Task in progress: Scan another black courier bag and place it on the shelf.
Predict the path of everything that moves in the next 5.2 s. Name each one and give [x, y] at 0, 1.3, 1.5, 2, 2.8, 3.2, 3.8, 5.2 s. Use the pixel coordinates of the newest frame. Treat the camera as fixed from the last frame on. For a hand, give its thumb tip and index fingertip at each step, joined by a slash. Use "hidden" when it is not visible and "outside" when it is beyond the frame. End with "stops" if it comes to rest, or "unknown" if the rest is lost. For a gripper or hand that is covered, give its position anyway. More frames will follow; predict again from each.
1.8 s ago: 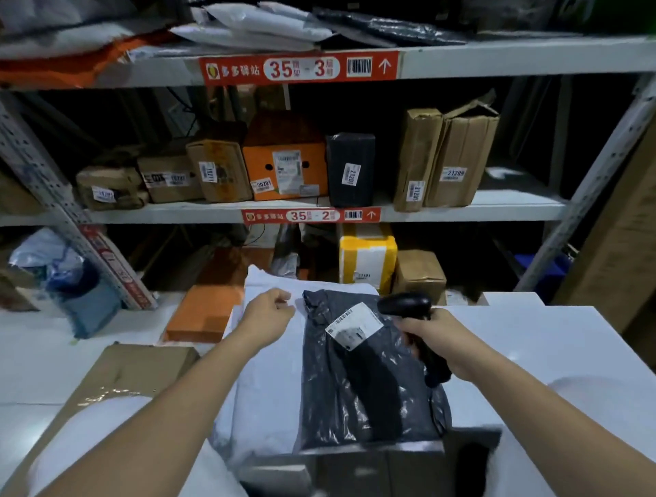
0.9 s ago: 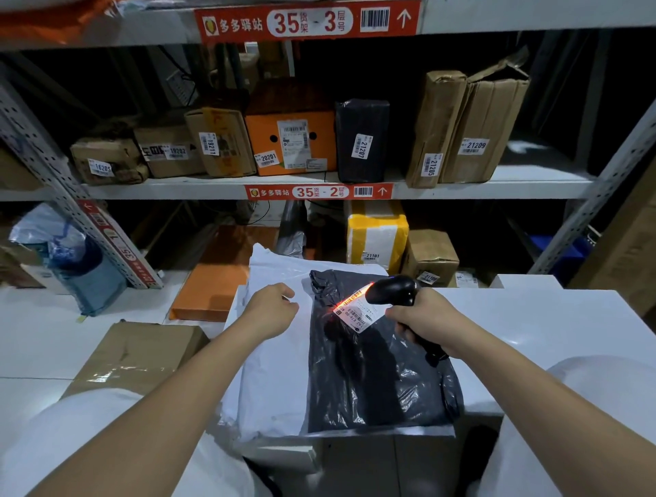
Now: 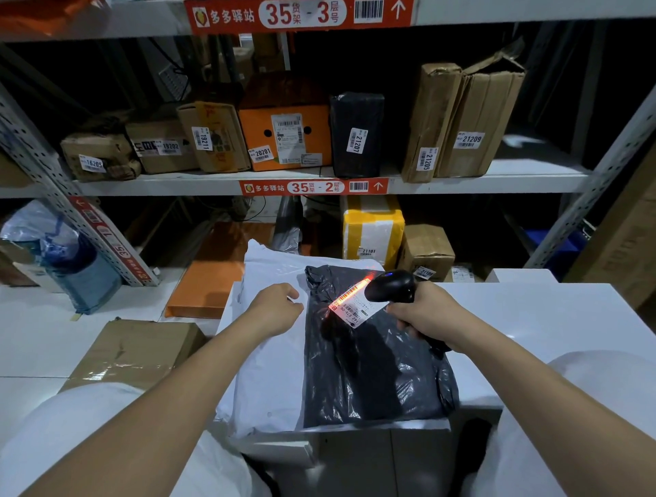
black handheld barcode scanner: [398, 290] [427, 307] [420, 310] [411, 326] [416, 327] [423, 331] [439, 334] [405, 280]
black courier bag: [373, 346] [373, 346] [373, 346] [373, 346] [373, 346] [373, 346] [373, 349] [337, 337]
left hand: [297, 301]/[295, 292] [305, 317]/[299, 307] [304, 323]/[298, 315] [296, 320]/[291, 317] [302, 323]/[297, 331] [313, 327]/[307, 346] [359, 335]/[342, 331] [333, 331]/[320, 364]
right hand: [395, 307]/[399, 318] [417, 326]/[422, 337] [398, 327]/[403, 338] [386, 309]/[390, 320] [392, 310]/[390, 320] [398, 313]/[401, 326] [422, 341]/[427, 343] [396, 294]/[397, 287]

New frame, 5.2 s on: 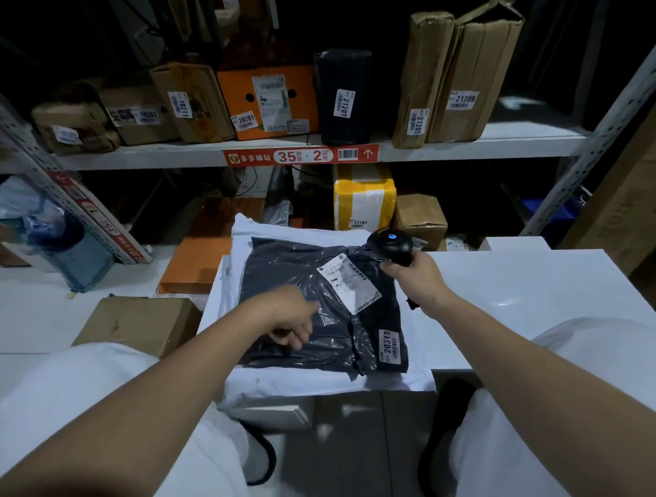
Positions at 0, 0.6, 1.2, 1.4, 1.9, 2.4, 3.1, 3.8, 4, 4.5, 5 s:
black handheld barcode scanner: [393, 248] [369, 260] [398, 278] [411, 287] [446, 195] outside outside outside outside [479, 61] [390, 272]
black courier bag: [323, 305] [321, 301] [342, 300] [349, 299] [347, 200] outside outside outside outside outside hidden
left hand: [319, 300]/[307, 331] [313, 302]/[301, 312] [319, 289]/[322, 278] [329, 279]/[334, 264] [321, 167]/[325, 150] outside outside outside outside [318, 44]/[311, 31] [261, 260]/[259, 252]
right hand: [383, 262]/[385, 255] [360, 275]/[365, 275] [387, 296]/[390, 289] [393, 295]/[397, 295] [417, 212]/[412, 205] outside outside outside outside [451, 92]/[452, 94] [374, 284]/[377, 293]

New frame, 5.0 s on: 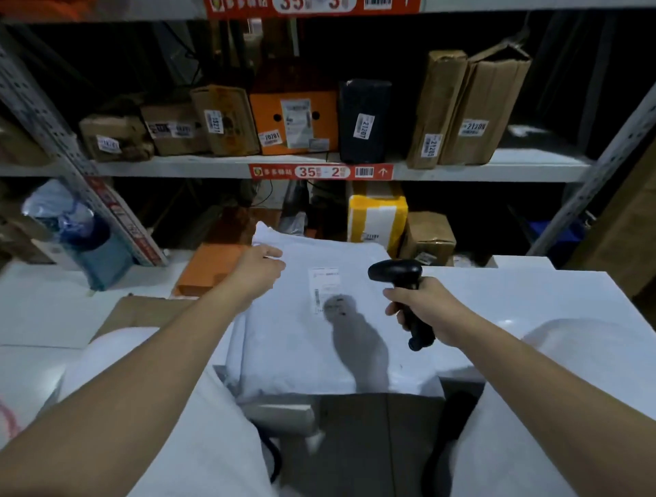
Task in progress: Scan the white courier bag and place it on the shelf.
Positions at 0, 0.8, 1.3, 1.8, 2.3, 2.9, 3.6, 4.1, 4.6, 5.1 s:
black handheld barcode scanner: [404, 282] [375, 299] [381, 297] [407, 299] [406, 306] [427, 294] [446, 260] [397, 261] [399, 279] [424, 275]
large white courier bag: [328, 316] [320, 312] [322, 314] [323, 314] [323, 311] [338, 313] [362, 333] [357, 341] [352, 346] [372, 344]
left hand: [283, 266]/[282, 258] [256, 303]/[255, 307] [247, 282]/[245, 278] [260, 311]/[257, 316] [288, 303]/[277, 312] [291, 284]/[291, 278] [338, 258]/[366, 240] [312, 312]/[308, 327] [333, 371]/[327, 402] [321, 318]/[308, 310]
right hand: [388, 292]/[391, 301] [362, 314]/[366, 320] [363, 306]/[369, 313] [394, 312]/[398, 314] [394, 316]/[397, 322] [414, 313]/[415, 315] [434, 276]/[437, 276] [397, 278]/[395, 271] [409, 296]/[404, 289] [429, 301]/[429, 293]

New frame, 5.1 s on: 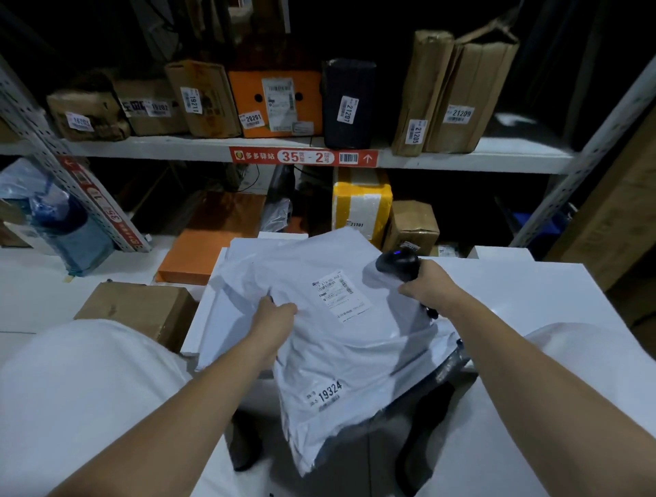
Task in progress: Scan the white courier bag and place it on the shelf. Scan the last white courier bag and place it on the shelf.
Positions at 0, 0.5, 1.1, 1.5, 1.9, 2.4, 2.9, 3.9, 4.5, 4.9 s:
black handheld barcode scanner: [402, 265] [446, 202] outside outside outside outside outside [392, 241] [347, 286] [358, 285]
large white courier bag: [348, 333] [354, 252] outside outside outside outside outside hidden hidden hidden
smaller white courier bag: [228, 302] [228, 302] [228, 302] [228, 302] [228, 302] [228, 302] [228, 302] [228, 302] [269, 298] [269, 305]
left hand: [297, 308]/[285, 299] [306, 224]/[293, 194] outside outside outside outside outside [248, 241]/[253, 243] [239, 307]/[230, 302] [250, 283]/[256, 272]
right hand: [406, 292]/[407, 284] [440, 233]/[440, 227] outside outside outside outside outside [378, 260]/[380, 251] [338, 305]/[342, 302] [349, 308]/[349, 300]

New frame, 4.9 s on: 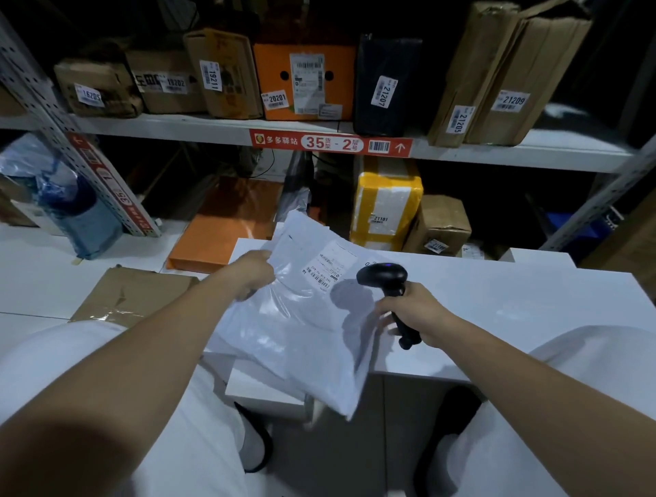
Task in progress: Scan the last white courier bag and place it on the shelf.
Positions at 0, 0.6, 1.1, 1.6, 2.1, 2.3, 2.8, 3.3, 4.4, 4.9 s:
black handheld barcode scanner: [390, 286] [409, 285] [409, 303] [390, 306] [390, 306] [395, 310] [410, 294] [412, 299] [584, 129] outside
smaller white courier bag: [302, 313] [332, 330] [331, 328] [328, 320] [321, 325] [319, 329] [329, 327] [333, 320] [441, 109] outside
left hand: [270, 278]/[276, 266] [290, 289]/[283, 260] [290, 275]/[276, 257] [292, 267]/[297, 254] [257, 272]/[260, 260] [252, 279]/[252, 268] [270, 328]/[271, 334] [301, 328]/[295, 331] [387, 111]/[387, 75] outside
right hand: [380, 311]/[379, 302] [408, 307]/[407, 300] [399, 325]/[399, 317] [380, 327]/[387, 329] [380, 329]/[381, 329] [386, 334]/[387, 334] [410, 312]/[409, 312] [413, 324]/[413, 321] [542, 164]/[553, 160] outside

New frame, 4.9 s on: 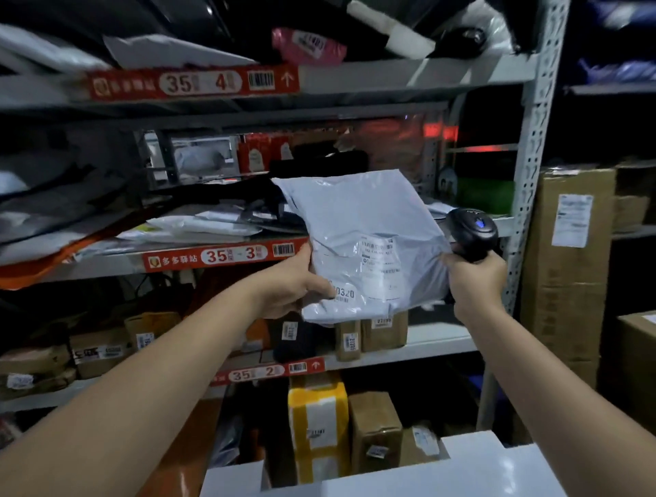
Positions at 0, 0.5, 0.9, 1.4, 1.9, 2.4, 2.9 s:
black handheld barcode scanner: [473, 234] [494, 173] [458, 201] [457, 242] [473, 360] [517, 472] outside
smaller white courier bag: [367, 244] [408, 186] [410, 200] [413, 204] [413, 204] [413, 204] hidden
left hand: [335, 296]/[336, 241] [367, 205]/[380, 182] [384, 205]/[381, 197] [366, 227]/[363, 220] [401, 356]/[393, 341] [437, 445]/[427, 430] outside/[433, 485]
right hand: [445, 258]/[451, 251] [481, 196]/[481, 188] [450, 220]/[450, 215] [444, 259]/[448, 258] [465, 384]/[464, 371] outside/[522, 489] outside

